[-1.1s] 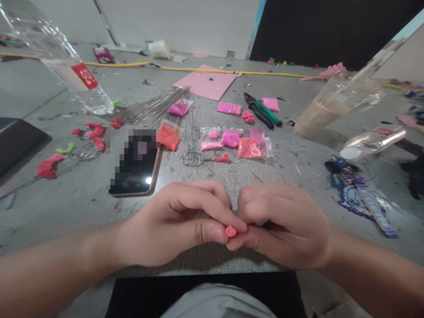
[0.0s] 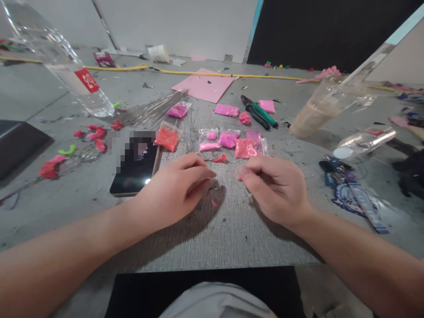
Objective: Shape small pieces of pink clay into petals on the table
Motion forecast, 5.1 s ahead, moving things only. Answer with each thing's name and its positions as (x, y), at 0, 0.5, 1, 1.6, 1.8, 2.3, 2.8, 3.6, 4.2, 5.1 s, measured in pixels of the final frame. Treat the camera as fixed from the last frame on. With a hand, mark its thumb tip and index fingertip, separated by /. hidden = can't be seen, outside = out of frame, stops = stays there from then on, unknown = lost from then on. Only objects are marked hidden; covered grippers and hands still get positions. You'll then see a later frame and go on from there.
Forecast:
pink clay lump: hidden (198, 171) (216, 179) (214, 179) (215, 181) (211, 182) (208, 180) (198, 178) (198, 175) (197, 169)
left hand: (208, 184)/(216, 182) (199, 176)/(204, 174) (216, 179)/(215, 170) (219, 180)/(213, 176) (220, 181)/(213, 179) (220, 182)/(216, 180) (220, 181)/(216, 177) (212, 180)/(213, 182) (217, 184)/(216, 188) (222, 198)/(221, 203)
right hand: (241, 171)/(248, 190) (235, 174)/(241, 188) (222, 186)/(221, 184) (221, 184)/(217, 180) (226, 181)/(219, 181) (232, 174)/(234, 184) (226, 180)/(227, 184) (224, 180)/(221, 185) (221, 197)/(214, 198) (223, 201)/(215, 203)

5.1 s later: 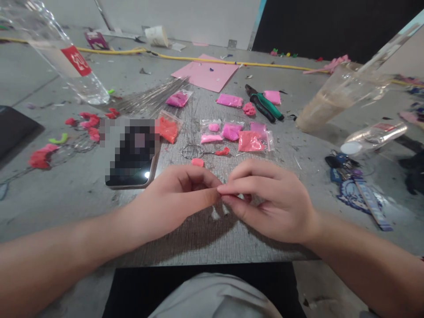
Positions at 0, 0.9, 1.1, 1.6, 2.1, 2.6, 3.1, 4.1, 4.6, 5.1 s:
small pink clay rose: (217, 199) (217, 199) (217, 199) (217, 199) (217, 199) (217, 199) (219, 197) (227, 189) (227, 192) (227, 194)
tiny pink clay petal: hidden hidden (223, 197) (224, 197) hidden hidden hidden (257, 159) (241, 191) (237, 199)
left hand: (225, 193)/(224, 198) (221, 194)/(226, 200) (220, 194)/(224, 201) (219, 192)/(220, 198) (207, 195)/(222, 197) (214, 189)/(220, 196) (215, 196)/(221, 199) (223, 190)/(226, 193) (225, 195)/(225, 196) (229, 197)/(226, 197)
right hand: (226, 196)/(219, 198) (228, 199)/(217, 197) (225, 198)/(218, 195) (219, 201)/(222, 183) (235, 173)/(236, 170) (236, 171)/(237, 169) (237, 171)/(237, 169) (251, 161)/(252, 161) (237, 196)/(241, 200) (236, 203)/(239, 210)

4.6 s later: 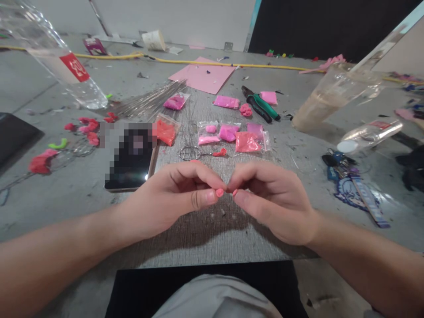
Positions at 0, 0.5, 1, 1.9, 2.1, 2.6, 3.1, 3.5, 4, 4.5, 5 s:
small pink clay rose: (219, 193) (220, 194) (221, 196) (222, 198) (223, 197) (225, 199) (225, 210) (224, 200) (220, 192) (215, 192) (213, 194)
tiny pink clay petal: (235, 192) (232, 199) (231, 199) (228, 199) (228, 199) hidden hidden hidden hidden hidden hidden
left hand: (220, 195)/(220, 197) (224, 198)/(221, 198) (226, 201)/(220, 200) (228, 204)/(222, 202) (227, 205)/(225, 205) (231, 212)/(239, 206) (229, 215)/(236, 220) (228, 207)/(244, 207) (223, 196)/(230, 205) (204, 191)/(220, 195) (195, 169)/(196, 166)
right hand: (232, 196)/(235, 200) (230, 203)/(233, 210) (230, 205)/(235, 213) (228, 203)/(235, 214) (227, 202)/(234, 213) (227, 205)/(235, 213) (222, 217)/(243, 225) (218, 211)/(239, 215) (229, 211)/(240, 208) (243, 169)/(244, 187) (239, 167)/(244, 183)

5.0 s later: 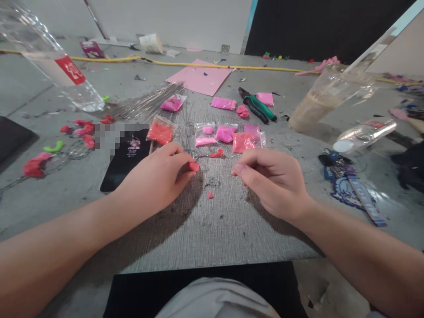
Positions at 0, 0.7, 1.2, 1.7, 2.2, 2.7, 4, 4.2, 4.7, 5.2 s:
small pink clay rose: (210, 195) (210, 195) (210, 195) (210, 195) (210, 195) (210, 195) (210, 195) (210, 195) (210, 196) (215, 185)
pink clay lump: (193, 166) (207, 172) (207, 179) (201, 175) (196, 174) hidden hidden hidden hidden hidden
left hand: (192, 171)/(193, 168) (214, 180)/(213, 174) (218, 184)/(221, 180) (212, 183)/(212, 177) (202, 178)/(203, 174) (214, 186)/(212, 194) (209, 194)/(208, 203) (206, 195)/(213, 195) (200, 193)/(215, 196) (212, 184)/(215, 190)
right hand: (235, 168)/(240, 184) (223, 176)/(222, 176) (224, 182)/(221, 187) (234, 180)/(239, 190) (221, 186)/(226, 190) (218, 196)/(208, 194) (213, 207)/(218, 191) (221, 193)/(226, 183) (227, 174)/(236, 176) (233, 165)/(241, 169)

